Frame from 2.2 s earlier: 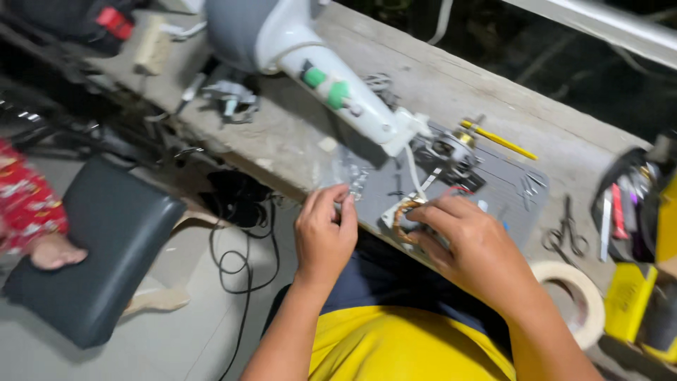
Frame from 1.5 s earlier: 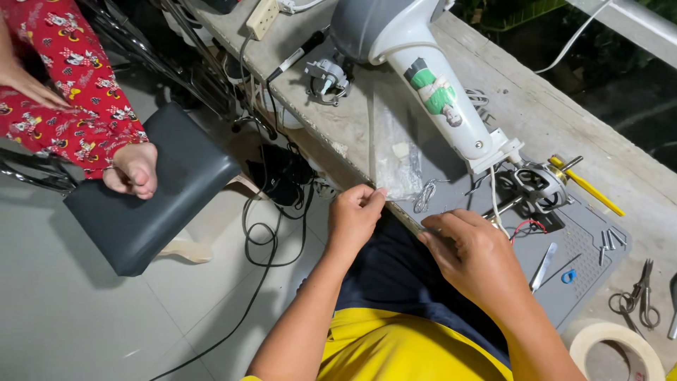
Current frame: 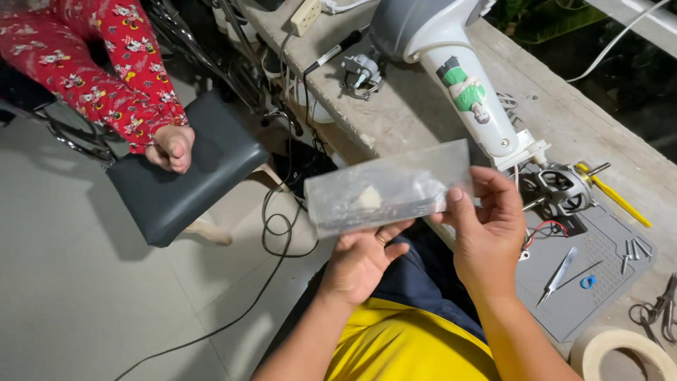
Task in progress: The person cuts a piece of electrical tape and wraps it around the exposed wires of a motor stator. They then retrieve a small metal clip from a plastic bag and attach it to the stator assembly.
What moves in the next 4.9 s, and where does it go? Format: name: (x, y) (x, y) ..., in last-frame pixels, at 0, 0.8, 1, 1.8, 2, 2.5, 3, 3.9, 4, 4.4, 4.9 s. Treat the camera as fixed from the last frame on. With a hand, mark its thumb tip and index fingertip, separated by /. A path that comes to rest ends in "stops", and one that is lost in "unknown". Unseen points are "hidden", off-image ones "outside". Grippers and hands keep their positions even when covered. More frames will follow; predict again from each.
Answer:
clear plastic bag of cable ties: (388, 188) (350, 207) (340, 205) (334, 223) (336, 219) (346, 202) (355, 194) (364, 183) (362, 183) (357, 187) (356, 184)
left hand: (363, 244)/(373, 246) (362, 208)/(339, 188) (352, 205)/(328, 185) (360, 237)/(336, 205) (318, 214)/(319, 202) (346, 199)/(380, 200) (335, 194)/(403, 178) (385, 210)/(382, 199) (384, 210)/(382, 197) (374, 209)/(370, 202) (370, 201)/(365, 202)
right hand: (459, 188)/(477, 170) (426, 217)/(431, 210) (419, 220)/(421, 213) (384, 250)/(374, 241) (385, 258)/(371, 241) (364, 252)/(369, 251) (374, 247)/(386, 245) (405, 228)/(412, 230) (407, 227)/(412, 230) (429, 223)/(428, 237) (423, 225)/(420, 221)

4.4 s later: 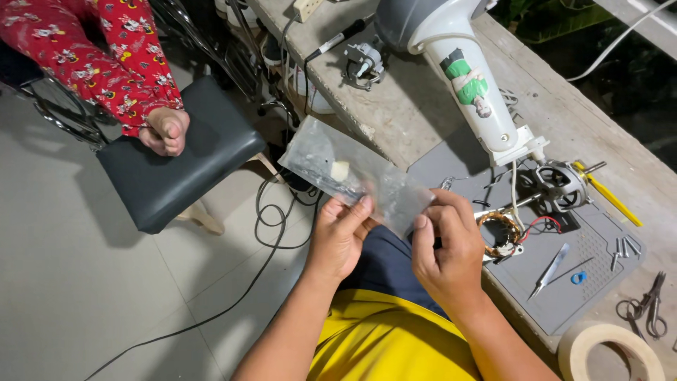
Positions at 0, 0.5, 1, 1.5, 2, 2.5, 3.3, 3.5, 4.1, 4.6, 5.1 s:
clear plastic bag of cable ties: (355, 176) (354, 174) (367, 159) (415, 136) (421, 140) stops
thin black cable tie: hidden hidden (450, 189) (534, 216) (570, 263) (555, 284) (528, 277) (522, 278) (525, 278) (515, 273) (531, 263)
left hand: (371, 199)/(368, 192) (367, 191)/(363, 192) (370, 172)/(367, 174) (424, 145)/(396, 120) (514, 241)/(519, 231) (547, 312)/(531, 320) (529, 265)/(535, 264) (533, 266)/(538, 263) (527, 260)/(537, 262) (536, 276)/(539, 256) (524, 267)/(532, 268)
right hand: (427, 213)/(426, 227) (421, 215)/(418, 211) (508, 215)/(509, 230) (613, 240)/(620, 255) (619, 248)/(621, 255) (543, 291)/(544, 284) (533, 292)/(534, 290) (527, 294)/(527, 293) (532, 292)/(531, 290) (522, 285)/(518, 281) (516, 271)/(523, 255)

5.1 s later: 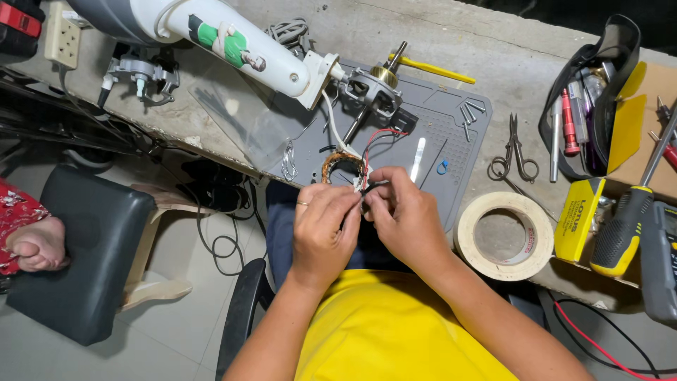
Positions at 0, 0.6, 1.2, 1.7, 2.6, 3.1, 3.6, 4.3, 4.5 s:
thin black cable tie: (372, 187) (370, 184) (366, 190) (360, 189) (356, 180) (355, 182) (358, 185) (365, 186) (367, 189)
left hand: (359, 199)/(361, 197) (336, 184)/(333, 184) (341, 185)/(348, 185) (340, 179)/(346, 178) (346, 180)/(355, 175) (345, 182)/(355, 177) (348, 182)/(357, 178) (361, 187)/(363, 182) (360, 187)/(363, 187)
right hand: (374, 198)/(372, 180) (374, 195)/(379, 176) (377, 203)/(377, 190) (377, 197)/(372, 190) (369, 179)/(364, 174) (366, 182)/(359, 179) (368, 182)/(365, 182) (375, 187)/(372, 186) (375, 186)/(374, 189)

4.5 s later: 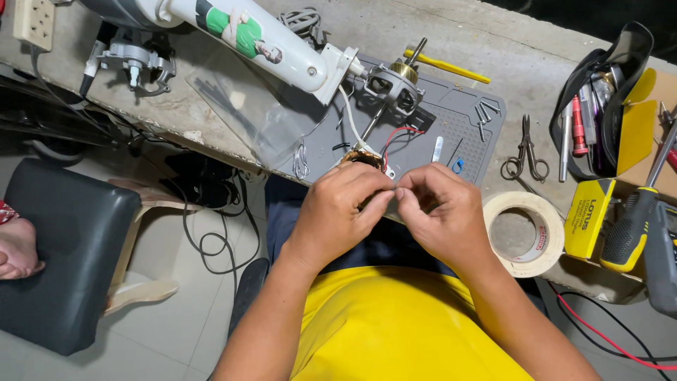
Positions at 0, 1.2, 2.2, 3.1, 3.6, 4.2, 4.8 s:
thin black cable tie: (395, 189) (409, 195) (381, 188) (374, 184) hidden hidden hidden
left hand: (390, 188)/(393, 188) (387, 189)/(387, 189) (370, 207)/(356, 178) (362, 198)/(352, 180) (367, 200)/(363, 180) (369, 198)/(366, 187) (366, 194)/(364, 186)
right hand: (401, 186)/(401, 190) (440, 204)/(440, 206) (395, 195)/(382, 182) (382, 198)/(376, 184) (382, 197)/(374, 183) (394, 194)/(375, 178) (388, 197)/(375, 182)

